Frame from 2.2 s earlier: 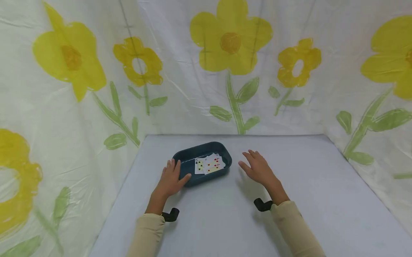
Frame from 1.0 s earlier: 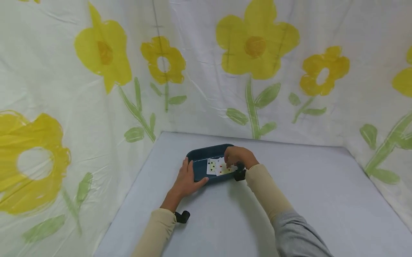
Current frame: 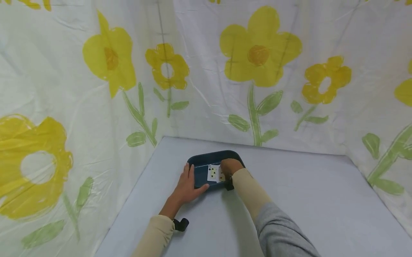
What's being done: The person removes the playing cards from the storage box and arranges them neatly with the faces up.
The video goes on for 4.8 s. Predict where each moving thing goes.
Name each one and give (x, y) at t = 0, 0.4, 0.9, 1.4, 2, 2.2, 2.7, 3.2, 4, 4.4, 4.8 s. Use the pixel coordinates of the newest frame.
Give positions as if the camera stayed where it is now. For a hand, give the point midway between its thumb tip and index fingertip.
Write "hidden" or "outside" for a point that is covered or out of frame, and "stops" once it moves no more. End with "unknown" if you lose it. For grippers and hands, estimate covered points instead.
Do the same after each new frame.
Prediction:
red-suit playing card: (221, 174) (221, 174) (220, 173) (224, 169) (243, 160) (250, 160) (257, 171) stops
right hand: (224, 177) (224, 177) (221, 173) (224, 167) (243, 160) (249, 160) (258, 171) (260, 175) (259, 175) (253, 163) (241, 154)

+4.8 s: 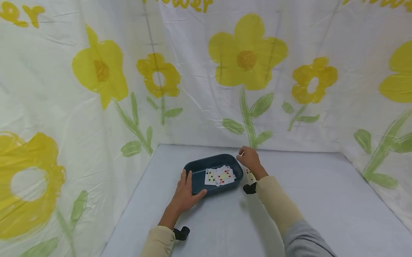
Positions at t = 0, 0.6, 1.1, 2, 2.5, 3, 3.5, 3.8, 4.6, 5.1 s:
red-suit playing card: (224, 177) (224, 177) (224, 178) (221, 178) (220, 177) (223, 173) (234, 162) (247, 163) (269, 174) (269, 175)
right hand: (237, 157) (223, 162) (218, 171) (217, 176) (216, 175) (220, 163) (233, 154) (248, 155) (271, 168) (272, 168)

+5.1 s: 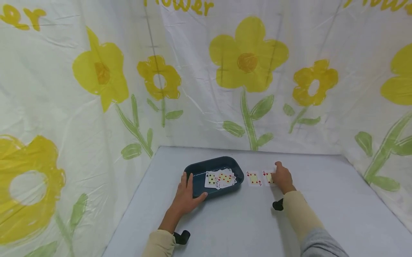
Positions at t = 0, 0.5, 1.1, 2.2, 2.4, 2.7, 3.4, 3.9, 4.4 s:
right hand: (273, 170) (274, 172) (273, 178) (248, 159) (240, 157) (232, 158) (219, 171) (218, 178) (218, 177)

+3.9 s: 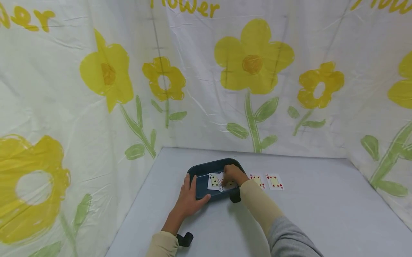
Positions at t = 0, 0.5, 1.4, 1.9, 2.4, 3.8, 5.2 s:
red-suit playing card: (228, 181) (224, 180) (222, 173) (229, 168) (241, 167) (284, 177) (292, 182)
right hand: (221, 180) (222, 179) (222, 170) (228, 164) (241, 162) (287, 175) (297, 183)

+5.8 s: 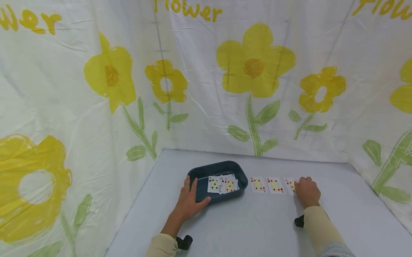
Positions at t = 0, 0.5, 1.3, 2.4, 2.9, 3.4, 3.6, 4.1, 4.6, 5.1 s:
red-suit playing card: (228, 185) (228, 185) (228, 185) (228, 185) (228, 185) (226, 185) (225, 184) (223, 184) (224, 178) (226, 172)
right hand: (299, 186) (300, 185) (296, 181) (241, 160) (226, 171) (223, 186) (224, 187) (222, 184) (222, 172) (227, 167)

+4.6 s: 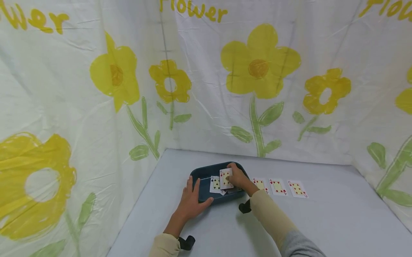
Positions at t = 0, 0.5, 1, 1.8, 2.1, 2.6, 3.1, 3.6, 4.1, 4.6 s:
red-suit playing card: (227, 178) (229, 172) (238, 167) (281, 173) (295, 178) (308, 186) (315, 192) stops
right hand: (224, 173) (229, 168) (240, 163) (284, 171) (299, 176) (314, 184) (323, 194) stops

